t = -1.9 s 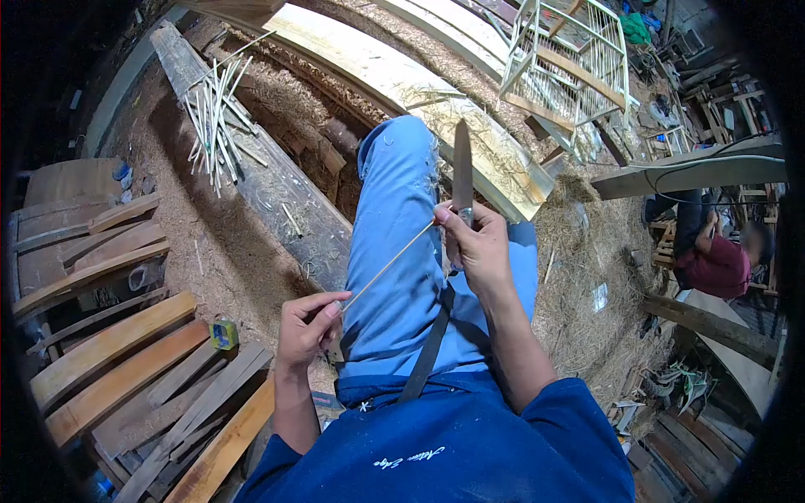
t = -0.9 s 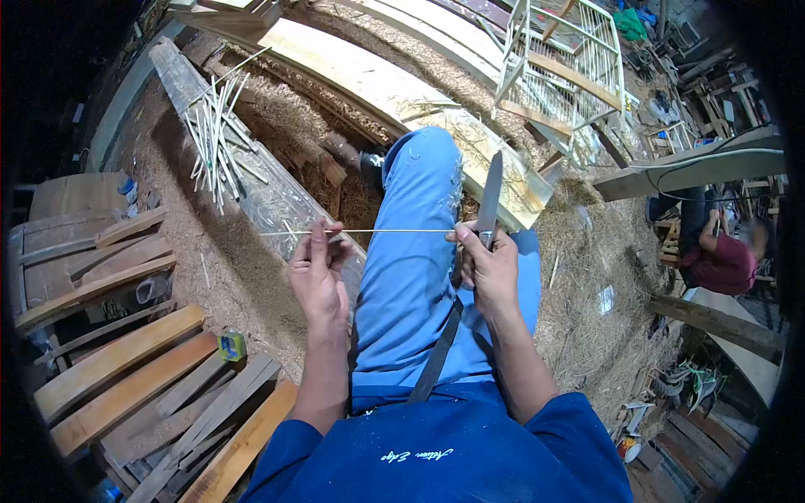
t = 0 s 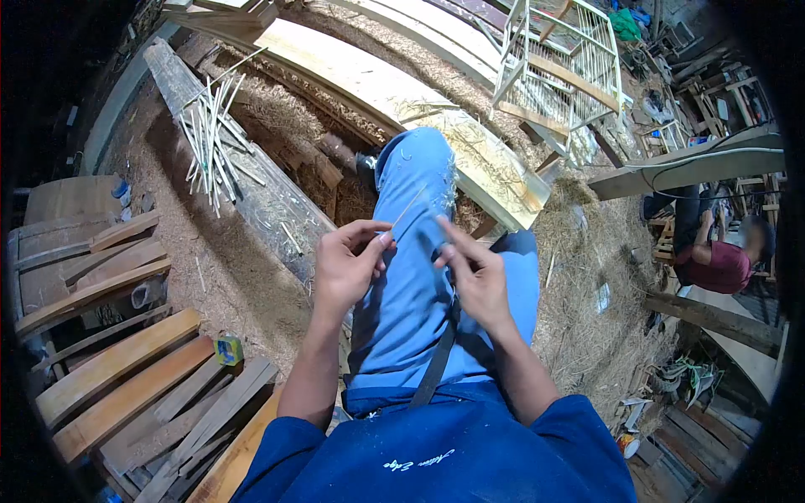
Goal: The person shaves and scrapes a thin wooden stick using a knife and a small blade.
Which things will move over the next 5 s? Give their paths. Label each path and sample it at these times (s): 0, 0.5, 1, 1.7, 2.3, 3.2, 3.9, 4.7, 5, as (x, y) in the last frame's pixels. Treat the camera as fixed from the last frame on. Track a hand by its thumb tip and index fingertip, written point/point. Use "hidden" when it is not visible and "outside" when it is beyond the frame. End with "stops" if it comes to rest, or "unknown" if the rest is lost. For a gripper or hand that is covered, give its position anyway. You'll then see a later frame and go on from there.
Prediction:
steel knife with dark handle: (443, 229) (412, 230) (394, 246) (406, 204) (411, 203) (405, 209) (398, 204) (418, 198) (412, 207)
thin wooden stick: (391, 229) (379, 252) (401, 239) (395, 242) (399, 245) (397, 238) (395, 218) (388, 275) (392, 236)
left hand: (387, 235)/(389, 226) (365, 263)/(369, 264) (388, 263)/(388, 270) (398, 246)/(394, 243) (397, 261)/(398, 252) (390, 255)/(396, 243) (394, 226)/(394, 218) (383, 287)/(387, 276) (392, 241)/(393, 232)
right hand: (444, 249)/(444, 217) (428, 261)/(418, 233) (421, 277)/(404, 249) (428, 232)/(419, 207) (429, 229)/(422, 206) (426, 234)/(420, 212) (415, 227)/(411, 207) (428, 221)/(428, 200) (426, 227)/(429, 216)

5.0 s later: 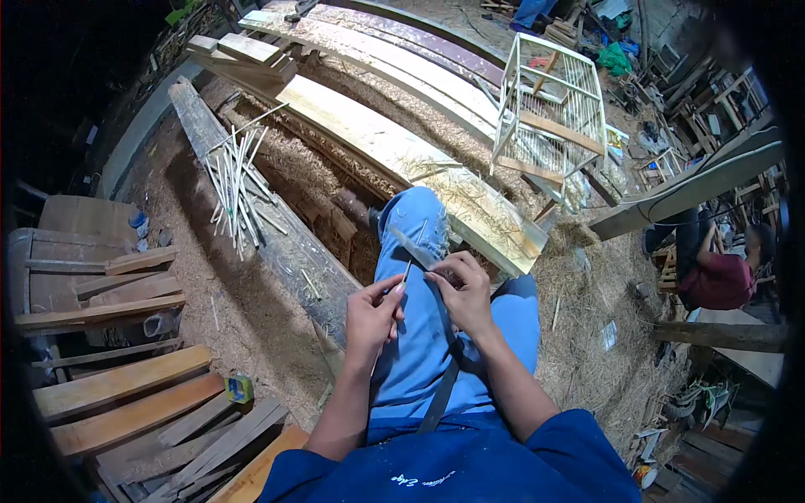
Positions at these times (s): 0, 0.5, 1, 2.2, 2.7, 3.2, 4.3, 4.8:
thin wooden stick: (404, 282) (408, 278) (407, 274) (403, 278) (398, 322) (402, 277) (402, 283) (396, 316)
left hand: (403, 286)/(404, 279) (410, 280)/(410, 272) (405, 282)/(404, 275) (399, 285)/(403, 279) (395, 332)/(398, 323) (403, 279)/(404, 275) (402, 289)/(403, 280) (393, 324)/(397, 312)
right hand: (433, 274)/(435, 265) (427, 272)/(434, 265) (428, 280)/(433, 275) (425, 284)/(433, 282) (429, 276)/(434, 274) (423, 281)/(429, 279) (423, 280)/(429, 278) (430, 270)/(437, 266)

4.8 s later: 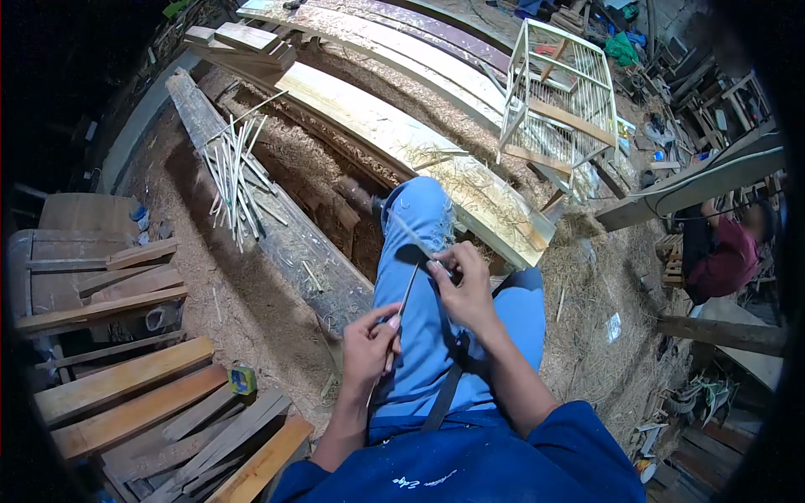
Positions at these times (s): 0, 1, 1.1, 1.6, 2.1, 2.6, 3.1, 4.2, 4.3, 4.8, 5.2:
steel knife with dark handle: (420, 244) (408, 258) (406, 259) (414, 246) (410, 259) (413, 256) (406, 257) (405, 261) (405, 260) (414, 247) (404, 261)
thin wooden stick: (400, 312) (403, 286) (401, 291) (392, 308) (401, 282) (397, 316) (409, 269) (404, 270) (404, 272) (392, 321) (404, 272)
left hand: (397, 320)/(401, 307) (399, 294)/(403, 290) (399, 297)/(402, 293) (391, 311)/(393, 307) (399, 286)/(402, 280) (392, 317)/(396, 309) (409, 273)/(408, 270) (400, 267)/(402, 269) (404, 271)/(405, 272) (392, 329)/(393, 317) (406, 273)/(412, 267)
right hand: (435, 264)/(443, 260) (424, 277)/(426, 269) (425, 279)/(427, 271) (428, 266)/(430, 258) (427, 276)/(430, 270) (428, 274)/(431, 269) (427, 275)/(428, 266) (422, 279)/(425, 270) (423, 279)/(426, 271) (431, 267)/(434, 261) (423, 279)/(424, 272)

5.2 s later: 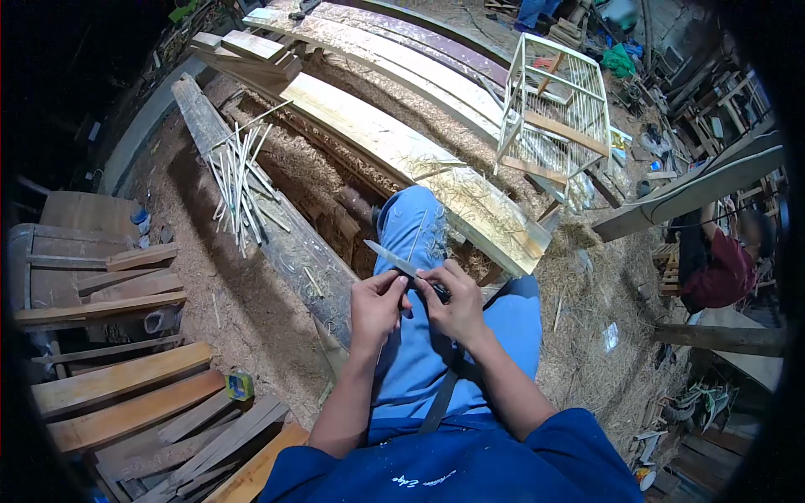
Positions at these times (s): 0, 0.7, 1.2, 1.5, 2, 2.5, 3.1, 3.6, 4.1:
steel knife with dark handle: (404, 265) (415, 247) (403, 266) (403, 265) (407, 263) (435, 248) (406, 274) (415, 263) (403, 267)
thin wooden stick: (404, 277) (397, 323) (405, 277) (404, 286) (397, 308) (388, 328) (401, 281) (390, 322) (401, 284)
left hand: (406, 277)/(411, 272) (395, 331)/(396, 322) (407, 280)/(409, 275) (406, 293)/(405, 281) (394, 317)/(395, 303) (385, 335)/(387, 323) (398, 282)/(400, 286) (388, 328)/(391, 326) (400, 289)/(402, 288)
right hand: (421, 283)/(423, 276) (431, 266)/(436, 261) (420, 284)/(423, 277) (418, 283)/(424, 276) (421, 280)/(424, 273) (438, 261)/(438, 253) (423, 292)/(426, 284) (430, 280)/(434, 275) (418, 285)/(422, 278)

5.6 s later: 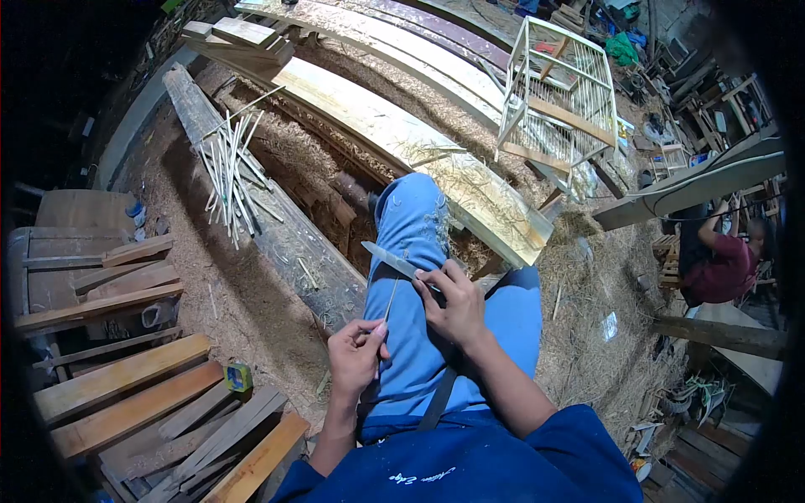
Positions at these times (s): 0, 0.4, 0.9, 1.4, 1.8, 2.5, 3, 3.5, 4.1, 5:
steel knife with dark handle: (402, 265) (400, 272) (407, 263) (396, 276) (401, 261) (405, 269) (439, 252) (453, 245) (493, 231) (403, 282)
thin wooden stick: (385, 319) (387, 308) (384, 322) (387, 307) (385, 322) (391, 308) (388, 332) (399, 331) (416, 304) (417, 257)
left hand: (382, 327)/(385, 323) (387, 314)/(389, 299) (383, 331)/(386, 318) (387, 309)/(393, 296) (384, 329)/(388, 315) (392, 313)/(394, 299) (383, 343)/(386, 329) (389, 346)/(395, 330) (368, 348)/(377, 336) (393, 298)/(393, 305)
right hand: (418, 283)/(422, 278) (418, 289)/(423, 280) (424, 282)/(427, 275) (415, 294)/(418, 286) (417, 279)/(421, 272) (423, 285)/(427, 279) (437, 262)/(440, 255) (437, 266)/(436, 281) (470, 248)/(465, 244) (422, 306)/(416, 283)

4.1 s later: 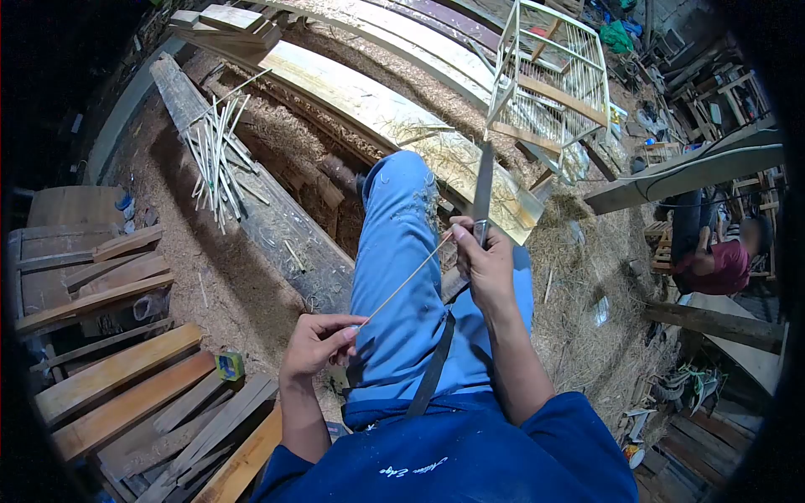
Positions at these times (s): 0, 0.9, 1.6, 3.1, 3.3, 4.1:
steel knife with dark handle: (482, 207) (388, 260) (389, 259) (404, 239) (388, 258) (390, 259)
thin wooden stick: (402, 283) (403, 235) (396, 251) (377, 285) (393, 228) (389, 250)
left hand: (354, 329)/(363, 317) (379, 278)/(379, 285) (369, 311)/(368, 321) (362, 324)/(365, 332) (374, 289)/(376, 296) (366, 316)/(370, 322)
right hand: (457, 225)/(452, 221) (408, 285)/(402, 261) (408, 285)/(400, 262) (421, 263)/(421, 253) (411, 277)/(410, 266) (412, 278)/(411, 269)

